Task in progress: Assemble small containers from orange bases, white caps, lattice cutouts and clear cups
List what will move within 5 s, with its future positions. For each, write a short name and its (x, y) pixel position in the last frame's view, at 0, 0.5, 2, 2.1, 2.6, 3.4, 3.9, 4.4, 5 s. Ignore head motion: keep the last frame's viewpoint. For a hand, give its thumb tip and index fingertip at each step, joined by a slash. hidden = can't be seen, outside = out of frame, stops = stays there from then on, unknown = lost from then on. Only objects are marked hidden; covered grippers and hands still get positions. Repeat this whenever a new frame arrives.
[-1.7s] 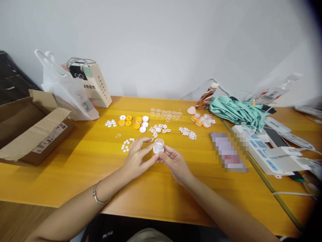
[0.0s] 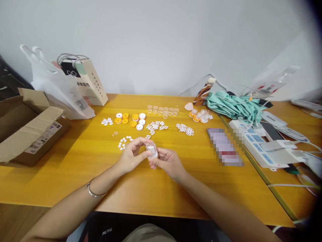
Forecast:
left hand: (151, 152)/(151, 144) (149, 149)/(151, 142) (152, 151)/(150, 142) (152, 152)/(151, 142) (151, 153)/(150, 143) (148, 152)/(154, 144) (150, 156)/(152, 145) (150, 151)/(152, 134) (150, 151)/(152, 141)
right hand: (149, 160)/(149, 157) (150, 159)/(149, 154) (149, 161)/(147, 153) (149, 161)/(147, 153) (149, 161)/(147, 153) (149, 160)/(148, 159) (149, 161)/(146, 151) (150, 157)/(149, 148) (149, 159)/(149, 150)

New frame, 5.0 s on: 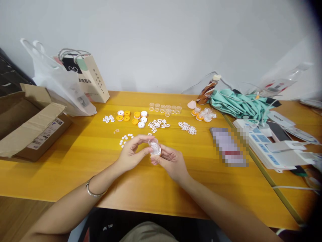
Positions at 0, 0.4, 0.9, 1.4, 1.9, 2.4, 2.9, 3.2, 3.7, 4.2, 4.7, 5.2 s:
left hand: (152, 150)/(154, 139) (150, 149)/(152, 140) (152, 154)/(151, 143) (149, 147)/(157, 139) (148, 144)/(156, 134) (145, 139)/(159, 143) (152, 148)/(158, 146) (152, 150)/(158, 145) (148, 143)/(161, 141) (150, 149)/(155, 146) (148, 141)/(158, 141) (152, 151)/(159, 147)
right hand: (151, 158)/(150, 148) (151, 159)/(149, 151) (151, 159)/(149, 152) (154, 157)/(151, 159) (154, 155)/(151, 158) (154, 155)/(152, 157) (154, 155)/(150, 158) (153, 156)/(151, 157) (155, 155)/(151, 157) (154, 158)/(151, 157) (154, 156)/(150, 155) (154, 157)/(153, 160)

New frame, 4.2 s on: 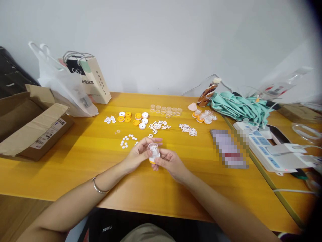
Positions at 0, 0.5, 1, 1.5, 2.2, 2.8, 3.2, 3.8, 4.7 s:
clear-topped container with orange base: (154, 153) (154, 151) (154, 153) (156, 151) (154, 149) (154, 154) (155, 145) (186, 122) (195, 116)
left hand: (151, 150)/(156, 147) (149, 142)/(160, 142) (153, 151)/(160, 148) (154, 156)/(162, 152) (155, 156)/(158, 149) (153, 159)/(161, 153) (155, 150)/(159, 140) (160, 164)/(161, 144) (161, 166)/(162, 148)
right hand: (155, 158)/(152, 158) (155, 156)/(151, 156) (155, 157)/(154, 161) (159, 157)/(153, 158) (153, 158)/(150, 151) (157, 157)/(148, 157) (155, 151)/(152, 141) (183, 121)/(186, 119) (174, 140)/(175, 131)

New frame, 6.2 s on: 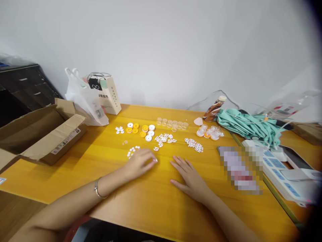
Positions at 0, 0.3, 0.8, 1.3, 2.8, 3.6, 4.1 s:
round orange base: (129, 130) (129, 130) (129, 130) (143, 134) (161, 163) stops
small white disc: (155, 161) (162, 171) (161, 171) (161, 171) hidden hidden hidden
left hand: (154, 159)/(155, 160) (164, 173)/(164, 171) (132, 130)/(129, 124) (144, 138)/(144, 130) (137, 142)/(137, 140) (127, 142)/(125, 141) (126, 142)/(125, 142)
right hand: (173, 179)/(170, 163) (173, 180)/(169, 163) (174, 180)/(170, 163) (173, 179)/(170, 162) (165, 169)/(163, 159) stops

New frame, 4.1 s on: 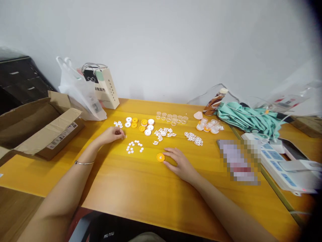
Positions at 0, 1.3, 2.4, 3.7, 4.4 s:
left hand: (124, 136)/(123, 137) (160, 158)/(159, 157) (157, 160)/(159, 158) stops

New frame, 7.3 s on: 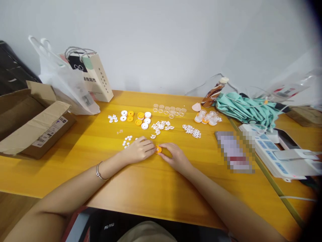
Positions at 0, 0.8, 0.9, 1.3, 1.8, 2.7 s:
small white cap: (139, 140) (139, 140) (139, 140) (139, 142) (140, 143) (160, 156)
left hand: (153, 151)/(155, 151) (153, 155)/(154, 155) (154, 156)/(155, 155) (143, 141)/(147, 140) (140, 145)/(139, 145) (158, 157)/(159, 156)
right hand: (160, 153)/(158, 147) (161, 153)/(158, 147) (161, 153)/(159, 147) (161, 154)/(159, 148) (160, 155)/(159, 148) (165, 158)/(160, 158)

